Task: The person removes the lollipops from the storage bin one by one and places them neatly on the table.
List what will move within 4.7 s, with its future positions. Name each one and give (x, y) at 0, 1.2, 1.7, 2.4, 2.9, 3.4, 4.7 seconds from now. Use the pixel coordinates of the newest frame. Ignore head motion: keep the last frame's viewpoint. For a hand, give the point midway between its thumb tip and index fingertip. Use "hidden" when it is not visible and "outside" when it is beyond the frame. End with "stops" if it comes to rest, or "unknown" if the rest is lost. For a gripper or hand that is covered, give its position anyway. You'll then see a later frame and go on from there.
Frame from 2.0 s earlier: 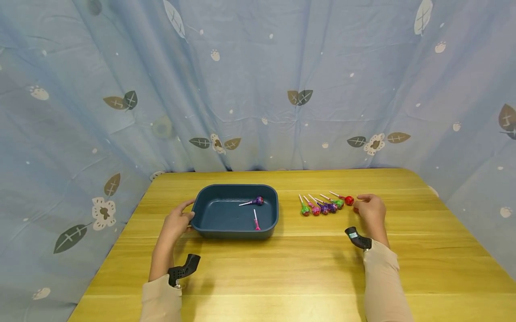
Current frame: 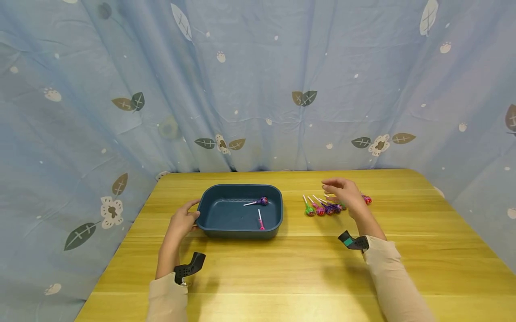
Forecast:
pink lollipop: (261, 224) (261, 224) (257, 222) (258, 217) (274, 205) (298, 206) (376, 195)
right hand: (322, 184) (258, 218) (254, 223) (253, 213) (271, 198) (295, 199) (371, 188)

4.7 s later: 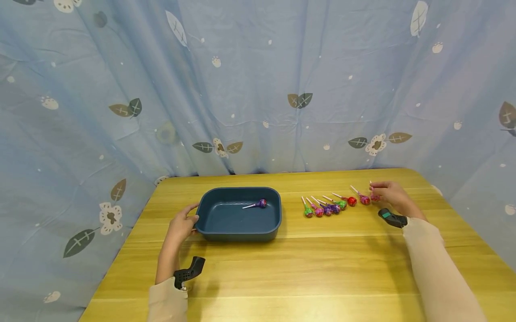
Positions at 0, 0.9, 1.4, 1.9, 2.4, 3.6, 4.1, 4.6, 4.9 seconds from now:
pink lollipop: (374, 194) (358, 200) stops
purple lollipop: (260, 204) (260, 204) (260, 204) (260, 204) (260, 204) (260, 204) (260, 204) (250, 208) (250, 209)
right hand: (368, 187) (358, 195) (358, 194) (361, 191) (361, 182) (265, 186) (248, 192) (246, 196) (247, 203)

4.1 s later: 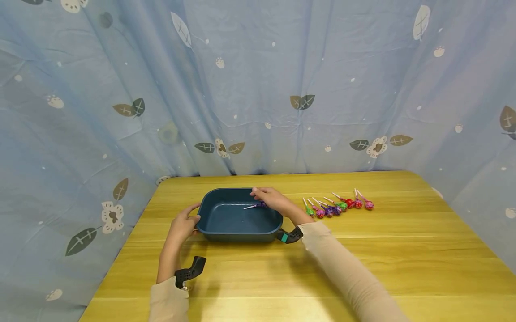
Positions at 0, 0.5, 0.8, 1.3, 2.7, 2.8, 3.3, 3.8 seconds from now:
purple lollipop: (260, 205) (254, 208) (253, 209) (251, 209) (286, 204) (289, 205) (319, 205) hidden
right hand: (249, 192) (247, 197) (248, 203) (247, 210) (283, 204) (287, 204) (319, 204) unknown

